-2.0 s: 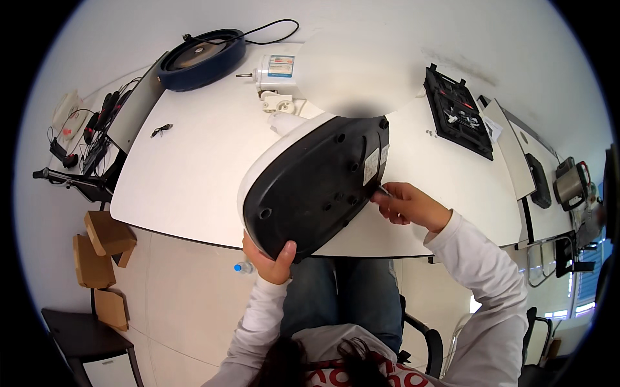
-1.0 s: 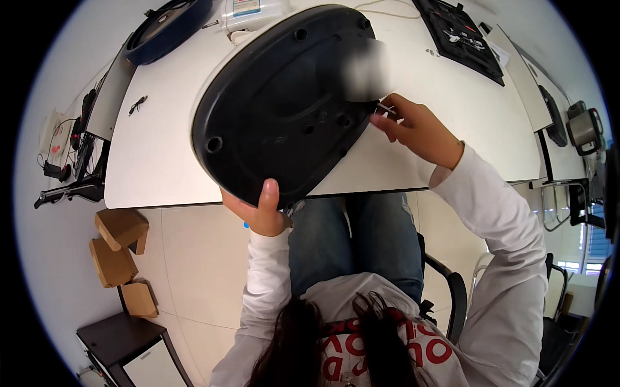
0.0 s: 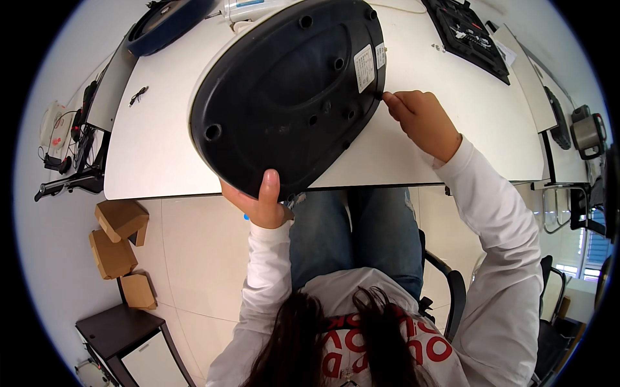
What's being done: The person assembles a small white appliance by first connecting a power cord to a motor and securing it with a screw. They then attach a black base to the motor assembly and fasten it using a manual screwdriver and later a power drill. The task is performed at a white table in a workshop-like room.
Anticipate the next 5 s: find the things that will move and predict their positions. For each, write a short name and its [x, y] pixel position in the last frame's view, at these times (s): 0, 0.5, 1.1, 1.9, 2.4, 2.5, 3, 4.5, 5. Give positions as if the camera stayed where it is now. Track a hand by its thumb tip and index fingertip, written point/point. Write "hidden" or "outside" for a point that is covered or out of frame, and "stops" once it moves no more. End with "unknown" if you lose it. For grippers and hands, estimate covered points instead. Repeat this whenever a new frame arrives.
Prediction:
white appliance with black base: [288, 95] [285, 95] [287, 96] [286, 98] [287, 103] [296, 100] [277, 117] [285, 119] [286, 126]
left hand: [268, 171]/[233, 137] [265, 170]/[232, 138] [269, 171]/[233, 138] [264, 174]/[232, 143] [266, 172]/[241, 137] [277, 164]/[248, 139] [292, 143]/[255, 112] [297, 136]/[257, 113] [290, 138]/[247, 106]
right hand: [386, 96]/[398, 115] [382, 98]/[390, 110] [397, 108]/[399, 107] [385, 94]/[388, 112] [403, 115]/[413, 117] [407, 119]/[417, 120] [410, 108]/[418, 116] unknown

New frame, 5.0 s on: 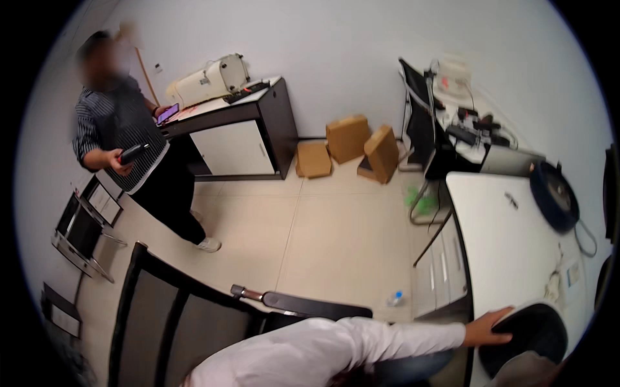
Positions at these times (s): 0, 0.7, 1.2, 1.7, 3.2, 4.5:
white appliance with black base: [523, 341] [519, 352] [524, 346] [531, 340] stops
black and red cordless drill: [133, 154] [214, 160] [276, 195] [534, 310] [485, 332] [476, 332]
left hand: [506, 340]/[519, 307] [181, 165]/[198, 150] [273, 210]/[280, 170] [516, 284]/[543, 275] [487, 342]/[509, 317] [484, 319]/[502, 314]

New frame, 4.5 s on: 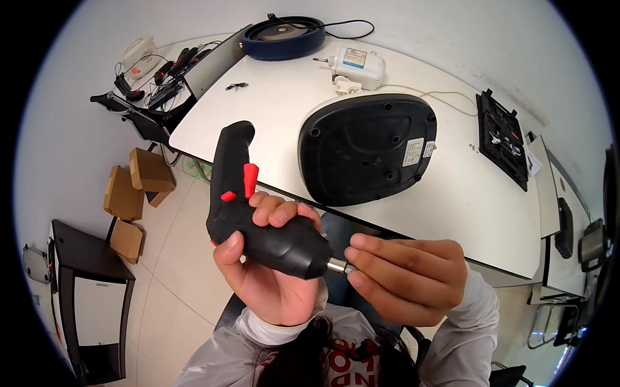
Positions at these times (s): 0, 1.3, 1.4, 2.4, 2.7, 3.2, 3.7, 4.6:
black and red cordless drill: [266, 237] [401, 312] [403, 312] [434, 241] [432, 238] [450, 256] [453, 257] [434, 239]
metal screwdriver bit: [350, 269] [359, 256] [362, 252] [418, 188] [417, 186] [428, 203] [434, 205] [416, 172]
left hand: [231, 238]/[254, 202] [398, 317]/[415, 299] [401, 314]/[417, 296] [299, 160]/[287, 143] [296, 160]/[287, 143] stops
right hand: [369, 276]/[367, 273] [417, 341]/[419, 287] [419, 338]/[420, 288] [428, 275]/[429, 255] [427, 271]/[427, 252] [452, 284]/[435, 268] [458, 286]/[438, 268] [423, 279]/[425, 258]

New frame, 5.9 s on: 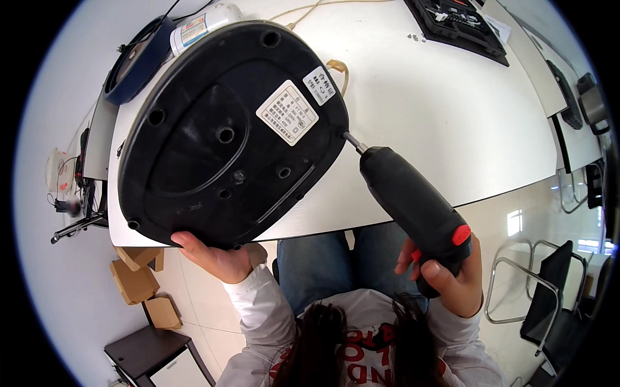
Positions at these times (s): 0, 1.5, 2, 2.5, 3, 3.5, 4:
white appliance with black base: [231, 134] [228, 133] [227, 133] [226, 133] [226, 133] [208, 134] [199, 142]
black and red cordless drill: [415, 205] [406, 206] [404, 206] [405, 205] [406, 202] [397, 216] [334, 250]
metal screwdriver bit: [352, 140] [349, 137] [348, 136] [348, 135] [347, 134] [325, 126] [305, 142]
right hand: [417, 267]/[415, 243] [401, 266]/[403, 244] [402, 265]/[404, 243] [401, 263]/[403, 244] [407, 261]/[406, 247] [395, 294]/[389, 258] [326, 349]/[334, 273]

